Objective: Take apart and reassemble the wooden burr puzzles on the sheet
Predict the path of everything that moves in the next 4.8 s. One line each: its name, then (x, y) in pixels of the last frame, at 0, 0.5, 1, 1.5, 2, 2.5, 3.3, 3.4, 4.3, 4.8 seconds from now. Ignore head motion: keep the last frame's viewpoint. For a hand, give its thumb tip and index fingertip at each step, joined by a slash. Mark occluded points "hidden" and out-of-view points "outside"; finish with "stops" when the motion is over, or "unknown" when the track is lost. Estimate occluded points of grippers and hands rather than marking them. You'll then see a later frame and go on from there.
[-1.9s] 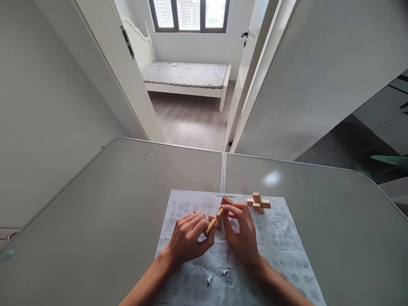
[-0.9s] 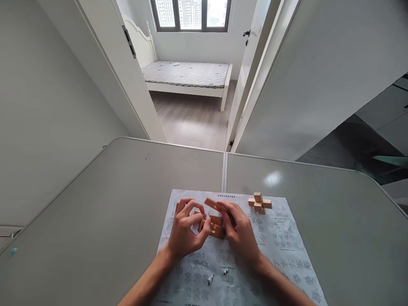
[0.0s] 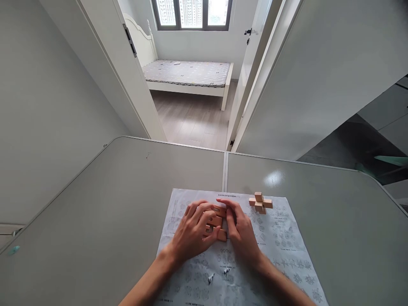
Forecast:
reddish wooden slat with closed slot: (218, 211) (216, 208) (191, 200) (180, 201) stops
reddish wooden slat with notched slot: (215, 222) (213, 218) (198, 209) (170, 216) stops
reddish wooden slat with side notch: (219, 235) (215, 228) (199, 216) (195, 216) (192, 217) (188, 217) stops
pale wooden notched burr bar: (259, 202) (259, 202) (259, 202) (257, 201) (248, 200) (204, 234) (218, 252) (216, 249) (215, 246) (214, 246)
pale wooden notched burr bar: (259, 198) (259, 198) (259, 198) (256, 196) (246, 198) (207, 225) (216, 244) (215, 241) (213, 235) (212, 234)
pale wooden notched burr bar: (265, 203) (265, 203) (265, 203) (262, 202) (253, 200) (197, 229) (221, 252) (220, 249) (216, 242) (216, 242)
left hand: (215, 224)/(220, 218) (222, 231)/(222, 209) (204, 207)/(203, 196) (206, 214)/(211, 213) (206, 215)/(208, 217) (199, 261)/(218, 215) (226, 296)/(233, 242) (225, 293)/(230, 239) (229, 276)/(219, 235) (227, 277)/(219, 234)
right hand: (228, 211)/(219, 202) (229, 209)/(222, 201) (235, 205)/(236, 202) (241, 207)/(248, 199) (238, 217)/(239, 212) (208, 256)/(216, 260) (215, 271)/(215, 277) (213, 265)/(216, 275) (212, 247)/(211, 248) (215, 250)/(208, 235)

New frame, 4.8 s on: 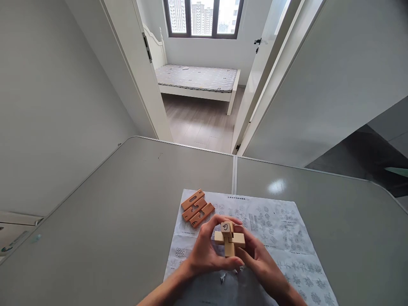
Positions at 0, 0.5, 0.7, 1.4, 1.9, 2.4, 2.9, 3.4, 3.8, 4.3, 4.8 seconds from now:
pale wooden notched burr bar: (229, 243) (233, 245) (232, 243) (241, 239) (241, 239) (243, 237) (243, 229) (246, 228) (245, 228) (243, 233) (252, 226)
pale wooden notched burr bar: (227, 231) (230, 233) (227, 232) (235, 230) (236, 233) (241, 230) (242, 229) (243, 227) (242, 228) (240, 230) (234, 219)
pale wooden notched burr bar: (231, 239) (235, 242) (235, 240) (246, 232) (247, 235) (249, 232) (246, 229) (246, 229) (239, 232) (234, 229) (230, 227)
left hand: (245, 271)/(234, 232) (246, 279)/(243, 230) (245, 274)/(242, 226) (237, 233)/(233, 228) (235, 234)/(235, 232) (232, 232)/(236, 229) (230, 229)/(234, 224) (231, 227)/(236, 218) (234, 240)/(236, 216) (237, 239)/(236, 216) (231, 222)/(232, 212)
right hand: (231, 246)/(222, 233) (248, 242)/(221, 233) (246, 239)/(222, 230) (238, 245)/(235, 224) (239, 246)/(238, 227) (243, 244)/(239, 224) (246, 238)/(243, 217) (244, 237)/(240, 214) (248, 238)/(238, 215) (247, 242)/(234, 219) (251, 236)/(249, 211)

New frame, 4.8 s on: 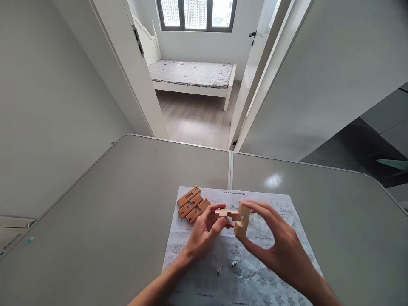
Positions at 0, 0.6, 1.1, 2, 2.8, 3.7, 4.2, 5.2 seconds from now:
pale wooden notched burr bar: (242, 220) (239, 223) (237, 223) (237, 223) (237, 223) (238, 226) (230, 223) (216, 219)
pale wooden notched burr bar: (228, 214) (226, 217) (222, 221) (228, 228) (241, 217) (233, 226) (226, 222) (211, 214)
pale wooden notched burr bar: (224, 223) (220, 222) (216, 220) (220, 227) (227, 248) (229, 222) (221, 219) (205, 211)
left hand: (225, 218)/(227, 208) (212, 209)/(224, 211) (210, 211)/(224, 213) (220, 221)/(227, 216) (236, 262)/(236, 232) (235, 242)/(235, 212) (228, 232)/(236, 214) (175, 187)/(175, 181)
right hand: (245, 230)/(242, 206) (244, 234)/(237, 214) (234, 237)/(231, 214) (230, 237)/(231, 234) (248, 220)/(244, 219) (245, 214)/(248, 223) (234, 221)/(228, 214) (239, 213)/(235, 215)

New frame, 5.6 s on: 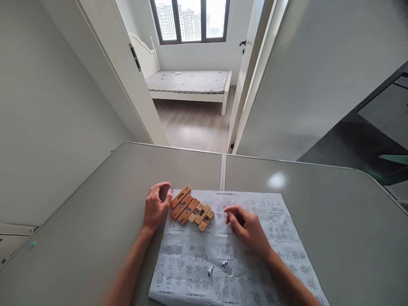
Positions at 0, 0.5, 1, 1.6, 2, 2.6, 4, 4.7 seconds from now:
reddish wooden slat with side notch: (188, 212) (188, 212) (188, 212) (188, 212) (191, 206) (188, 202) stops
left hand: (170, 190)/(169, 186) (170, 191)/(171, 187) (172, 191)/(174, 190) (175, 192)/(176, 192) (190, 208)/(190, 192) (188, 205)/(188, 189) stops

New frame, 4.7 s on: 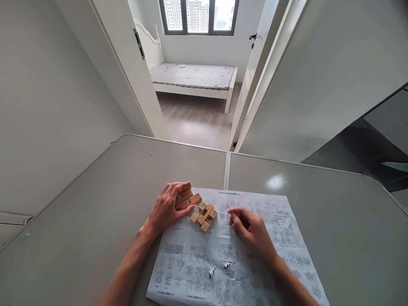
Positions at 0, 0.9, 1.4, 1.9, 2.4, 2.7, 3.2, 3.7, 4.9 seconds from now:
reddish wooden slat with side notch: (190, 201) (188, 198) (188, 198) (187, 195) (187, 193) (188, 192) (188, 192) (188, 190) (193, 191)
left hand: (192, 204)/(190, 186) (192, 200)/(180, 192) (192, 199)/(180, 191) (188, 197)/(180, 193) (189, 197)/(181, 193) (188, 195)/(180, 193) (188, 194)/(179, 192) (188, 195)/(180, 192) (182, 195)/(186, 203)

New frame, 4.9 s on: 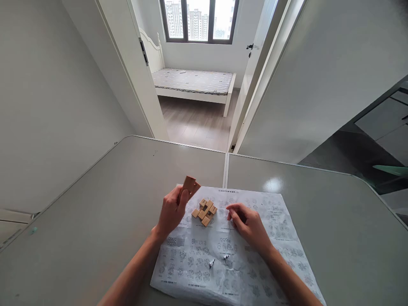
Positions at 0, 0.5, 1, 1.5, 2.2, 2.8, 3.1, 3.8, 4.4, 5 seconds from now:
reddish wooden slat with closed slot: (187, 186) (234, 230) (229, 250) (230, 223) (226, 234) (218, 217) (218, 216) (226, 218) (222, 218) (215, 212)
reddish wooden slat with notched slot: (192, 189) (239, 240) (239, 226) (248, 211) (241, 212) (241, 211) (241, 211) (245, 213) (244, 210) (238, 212)
reddish wooden slat with side notch: (195, 188) (240, 252) (237, 250) (234, 230) (228, 213) (230, 221) (229, 219) (230, 217) (228, 212) (224, 209)
left hand: (185, 191)/(188, 199) (230, 233)/(226, 254) (226, 223)/(236, 255) (236, 235)/(235, 214) (233, 226)/(234, 224) (231, 222)/(230, 217) (229, 221)/(230, 214) (234, 226)/(232, 208) (228, 222)/(229, 206) (222, 215)/(229, 216)
right hand: (231, 210)/(227, 214) (249, 224)/(226, 232) (246, 209)/(241, 223) (249, 201)/(251, 215) (247, 203)/(249, 217) (250, 205)/(249, 214) (250, 205)/(250, 212) (250, 207)/(253, 215) (247, 206)/(247, 216) (244, 211)/(237, 215)

